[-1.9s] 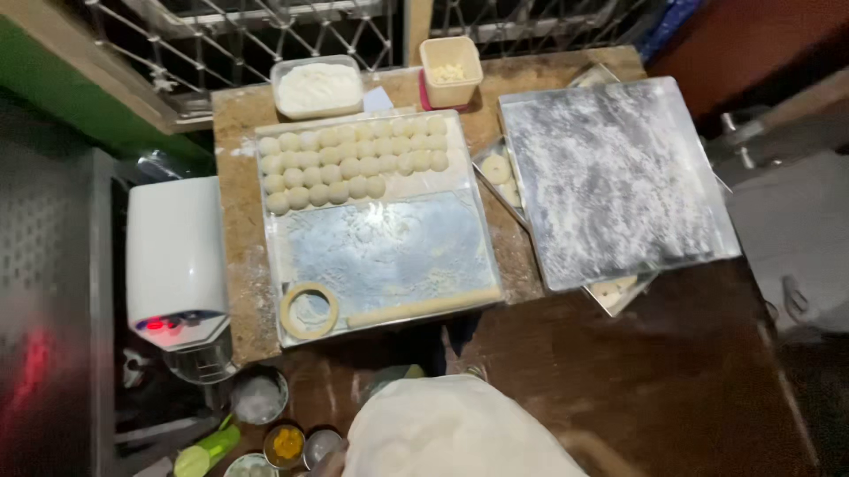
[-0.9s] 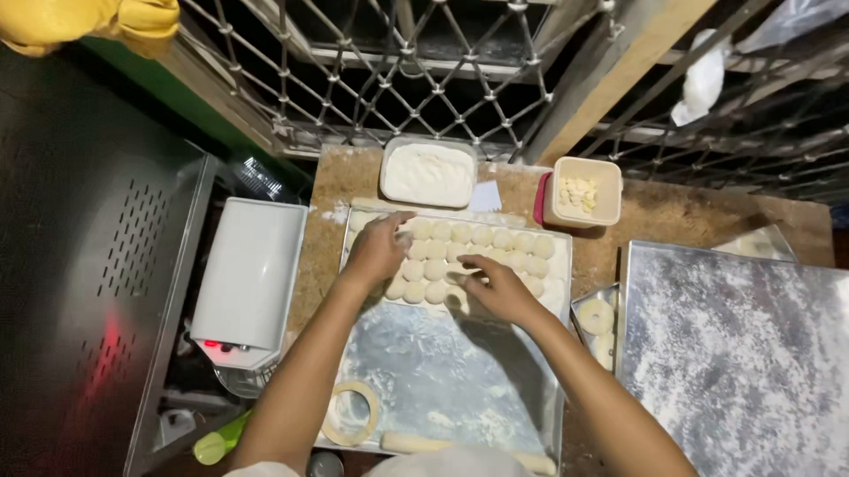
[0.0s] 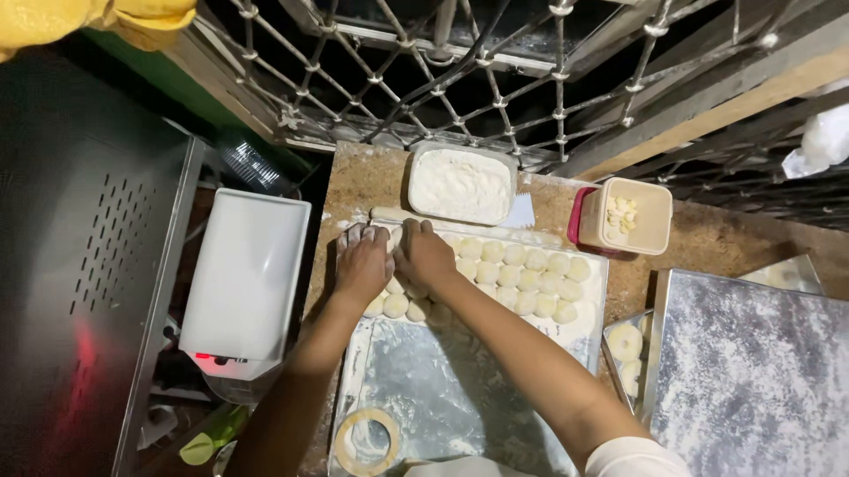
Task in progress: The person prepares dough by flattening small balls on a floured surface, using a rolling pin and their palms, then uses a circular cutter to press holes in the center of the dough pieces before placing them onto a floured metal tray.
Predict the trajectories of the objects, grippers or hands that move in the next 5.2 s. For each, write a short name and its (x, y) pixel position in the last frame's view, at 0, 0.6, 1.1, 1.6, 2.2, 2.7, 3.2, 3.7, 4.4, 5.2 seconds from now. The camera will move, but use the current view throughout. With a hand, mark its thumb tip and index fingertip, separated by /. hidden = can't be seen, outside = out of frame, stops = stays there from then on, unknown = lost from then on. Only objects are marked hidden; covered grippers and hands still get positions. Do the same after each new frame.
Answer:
small dough piece: hidden (381, 245) (382, 203) (442, 184) (443, 214) (444, 246) (450, 376) stops
small dough piece: hidden hidden hidden (469, 206) (475, 188) (507, 251) (500, 390) stops
small dough piece: (441, 247) (441, 247) (441, 247) (441, 247) (441, 247) (441, 247) (441, 247) (436, 244) (462, 185) (433, 313)
left hand: (390, 258)/(385, 242) (385, 257)/(378, 233) (393, 207)/(379, 188) (452, 195)/(452, 194) (452, 192)/(456, 179) (455, 254)/(457, 238) (454, 335)/(451, 306) (443, 257)/(426, 236) (478, 189)/(471, 172) (442, 319)/(426, 296)
right hand: (399, 254)/(409, 227) (396, 263)/(405, 236) (396, 259)/(399, 229) (466, 220)/(472, 196) (474, 203)/(470, 186) (500, 260)/(510, 243) (518, 390)/(521, 359) (548, 366)/(557, 354) (535, 298)/(534, 287) (515, 350)/(503, 336)

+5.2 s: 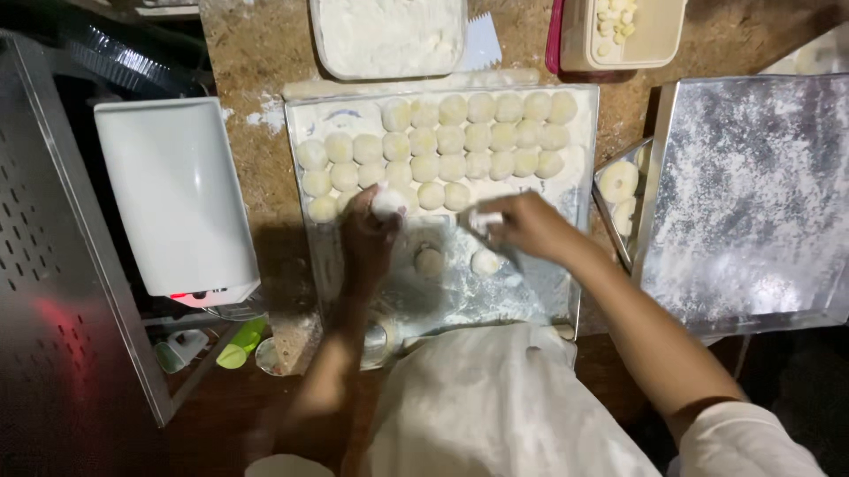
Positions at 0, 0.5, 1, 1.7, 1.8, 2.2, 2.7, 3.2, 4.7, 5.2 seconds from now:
small dough piece: (428, 260) (428, 260) (424, 266) (433, 281) (435, 283) (435, 283) hidden hidden (432, 283) (431, 282)
small dough piece: (389, 204) (522, 262) (537, 282) (538, 300) (532, 295) (523, 285) (516, 284) (517, 282) (520, 269) (522, 272)
left hand: (401, 209)/(376, 186) (510, 283)/(526, 260) (440, 293)/(444, 264) (482, 316)/(485, 278) (495, 306)/(504, 274) (492, 295)/(500, 267) (471, 304)/(480, 278) (472, 300)/(488, 279) (423, 297)/(449, 271) (424, 296)/(443, 273)
right hand: (491, 228)/(475, 214) (542, 275)/(539, 243) (530, 292)/(533, 266) (533, 302)/(541, 277) (529, 307)/(532, 280) (522, 293)/(517, 271) (509, 297)/(504, 274) (518, 292)/(513, 267) (526, 285)/(518, 263) (531, 290)/(521, 268)

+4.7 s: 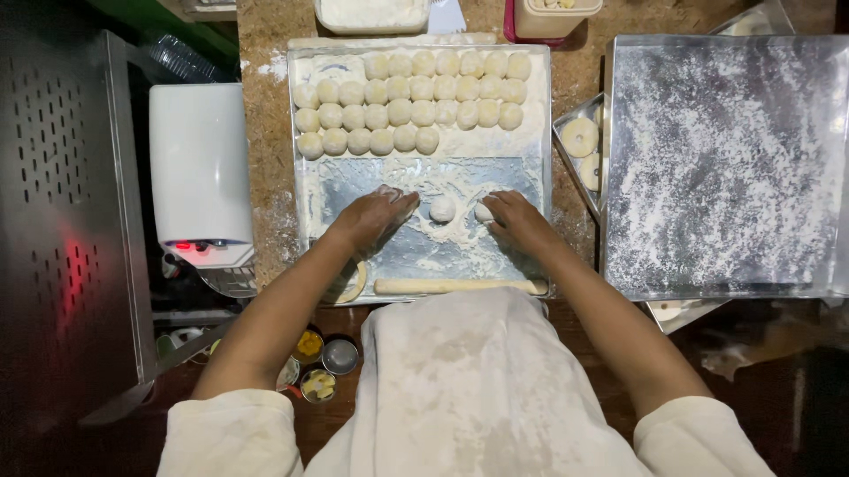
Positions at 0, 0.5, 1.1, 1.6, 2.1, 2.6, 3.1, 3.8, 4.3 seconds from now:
wooden rolling pin: (459, 286) (459, 286) (459, 286) (455, 287) (453, 261) (448, 209) (449, 206) (456, 211) (458, 190)
left hand: (388, 219)/(413, 195) (390, 220)/(409, 198) (393, 224)/(406, 191) (397, 226)/(402, 188) (405, 233)/(392, 192) (398, 197)/(384, 199) (418, 187)/(403, 159) (435, 205)/(404, 161) (442, 171)/(408, 129)
right hand: (492, 224)/(483, 200) (493, 223)/(483, 200) (496, 234)/(503, 193) (509, 299)/(505, 280) (515, 271)/(510, 248) (499, 194)/(510, 200) (484, 193)/(501, 165) (483, 214)/(510, 178) (485, 191)/(512, 154)

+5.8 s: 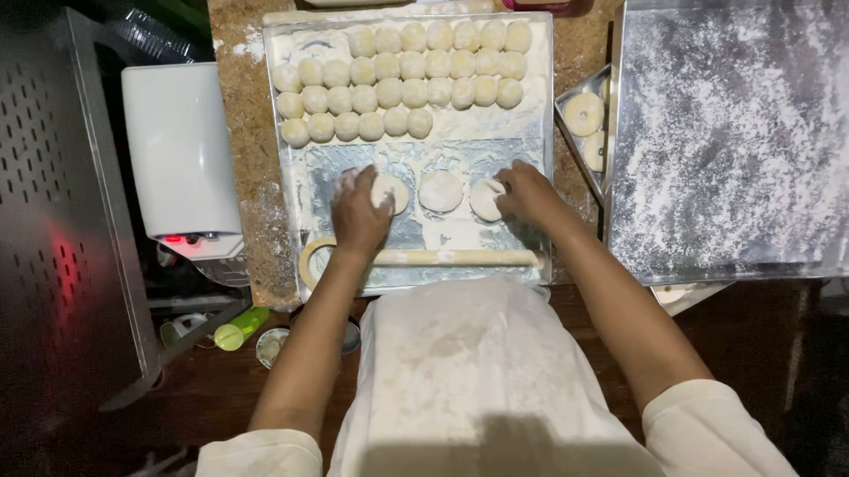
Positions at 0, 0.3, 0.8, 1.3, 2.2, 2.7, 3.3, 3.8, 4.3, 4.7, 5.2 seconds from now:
wooden rolling pin: (451, 258) (451, 258) (457, 255) (460, 196) (457, 215) (433, 263) (453, 256) stops
beige ring cutter: (330, 266) (330, 266) (330, 266) (330, 266) (330, 266) (353, 231) (364, 177) (378, 226) (380, 205) (347, 176) (351, 180)
small dough piece: (387, 195) (392, 193) (392, 193) (392, 193) (392, 193) (392, 193) (367, 178) (382, 230) (382, 210) (341, 178) (347, 177)
small dough piece: (490, 199) (498, 195) (500, 169) stops
left hand: (391, 197)/(380, 175) (443, 219)/(449, 187) (414, 265)/(420, 245) (424, 215)/(415, 181) (416, 272)/(391, 220) (389, 249)/(354, 202) (395, 209)/(350, 172) (400, 228)/(360, 189) (406, 216)/(363, 176) (394, 216)/(341, 190) (395, 205)/(346, 175)
right hand: (501, 201)/(497, 182) (506, 201)/(510, 189) (524, 220)/(532, 212) (501, 205)/(519, 177) (512, 260)/(527, 225) (495, 267)/(493, 255) (500, 267)/(511, 249) (501, 278)/(513, 263) (505, 261)/(517, 247) (504, 267)/(516, 258) (527, 246)/(535, 246)

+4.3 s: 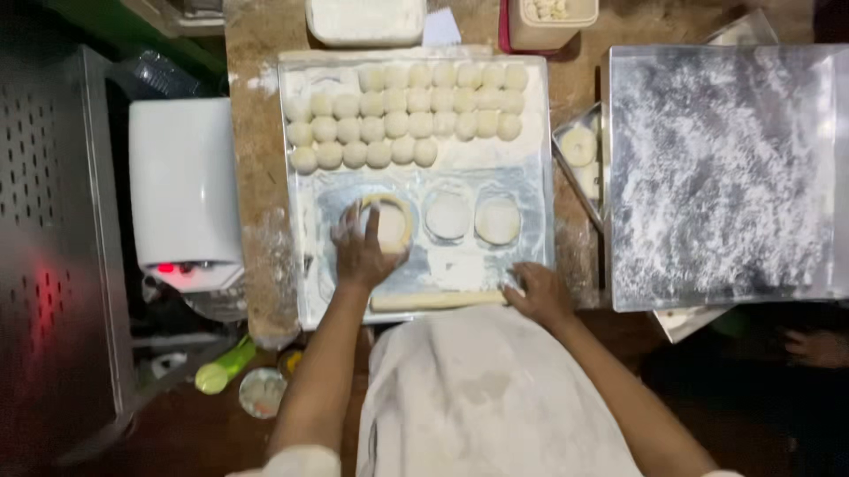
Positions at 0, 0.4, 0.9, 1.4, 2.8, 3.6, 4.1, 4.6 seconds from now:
beige ring cutter: (382, 224) (350, 194) (353, 199) (350, 204) (448, 204) (431, 204) (422, 177) (426, 185)
small dough piece: (387, 225) (349, 190) (354, 192) (352, 193) (365, 177) stops
small dough piece: (448, 216) (448, 216) (448, 216) (448, 216) (462, 174) (452, 171) (435, 147) (440, 156)
left hand: (408, 235)/(367, 194) (396, 234)/(345, 206) (397, 224)/(351, 192) (387, 225)/(333, 198) (464, 232)/(444, 180) (453, 238)/(424, 196) (452, 227)/(426, 182) (458, 228)/(430, 186)
right hand: (506, 281)/(518, 267) (505, 287)/(517, 278) (527, 266)/(535, 267) (519, 273)/(533, 282) (514, 266)/(529, 278) (512, 273)/(527, 284) (517, 266)/(532, 274) (518, 270)/(532, 274)

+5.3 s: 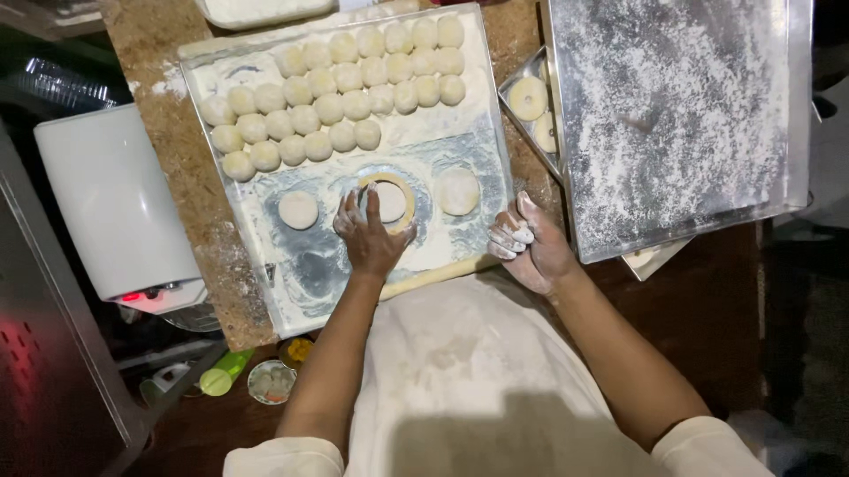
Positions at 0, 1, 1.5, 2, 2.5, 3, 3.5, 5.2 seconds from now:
beige ring cutter: (382, 203) (381, 205) (380, 205) (381, 205) (389, 197) (364, 211) (448, 203) (442, 216)
small dough piece: (387, 201) (384, 207) (383, 207) (376, 205) (383, 195) (361, 204) (372, 191) (372, 191)
left hand: (415, 224)/(374, 194) (414, 223)/(371, 194) (417, 222)/(370, 193) (417, 228)/(378, 194) (419, 230)/(387, 191) (401, 222)/(351, 196) (468, 233)/(463, 181) (469, 231)/(446, 182)
right hand: (521, 197)/(529, 234) (510, 217)/(511, 225) (511, 226)/(509, 247) (493, 218)/(491, 231) (485, 253)/(499, 264) (485, 257)/(496, 260) (485, 252)/(501, 266) (481, 261)/(495, 267)

